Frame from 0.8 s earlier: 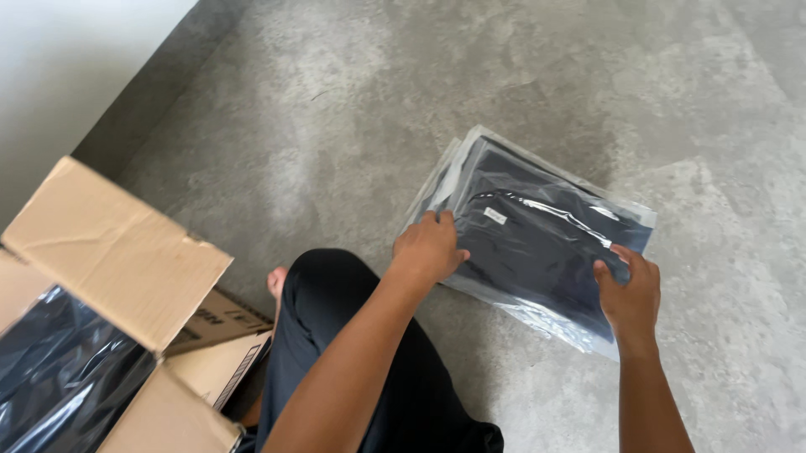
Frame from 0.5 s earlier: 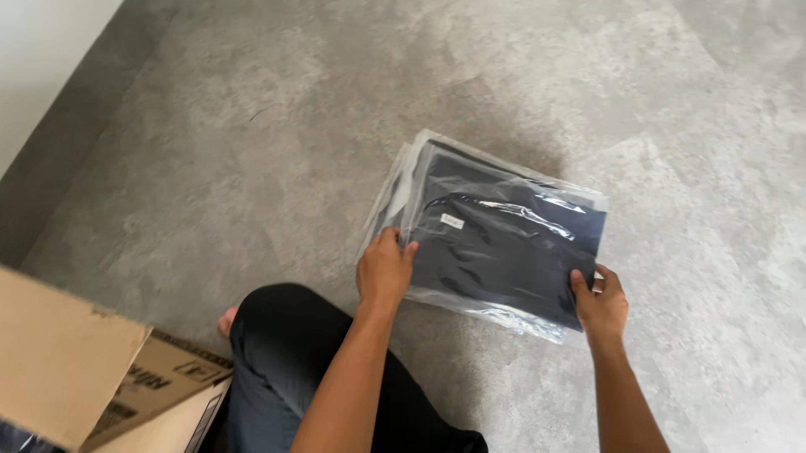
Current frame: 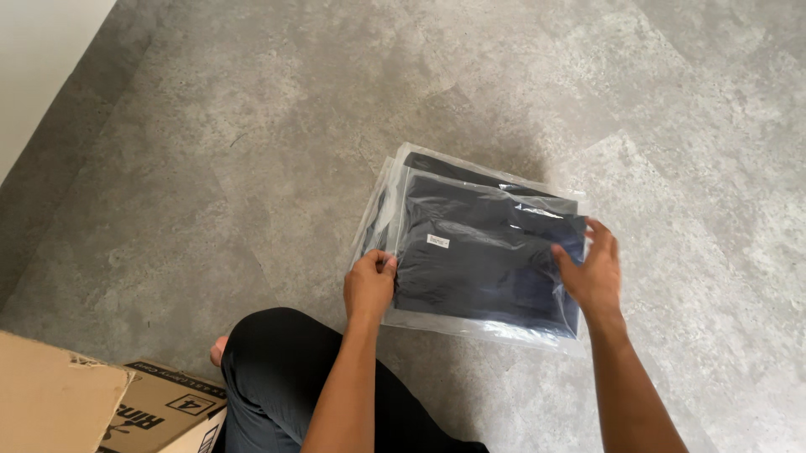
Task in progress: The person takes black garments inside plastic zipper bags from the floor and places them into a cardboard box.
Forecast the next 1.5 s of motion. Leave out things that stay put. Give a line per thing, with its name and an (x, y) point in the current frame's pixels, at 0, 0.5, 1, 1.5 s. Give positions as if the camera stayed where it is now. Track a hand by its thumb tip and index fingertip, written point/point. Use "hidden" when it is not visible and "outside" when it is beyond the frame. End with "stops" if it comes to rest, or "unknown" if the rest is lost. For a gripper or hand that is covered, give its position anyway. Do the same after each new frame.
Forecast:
left hand: (392, 260)/(394, 264) (385, 263)/(391, 261) (383, 254)/(388, 258) (384, 247)/(389, 248)
right hand: (557, 250)/(591, 223) (563, 244)/(580, 237) (589, 199)/(598, 198) (570, 207)/(570, 203)

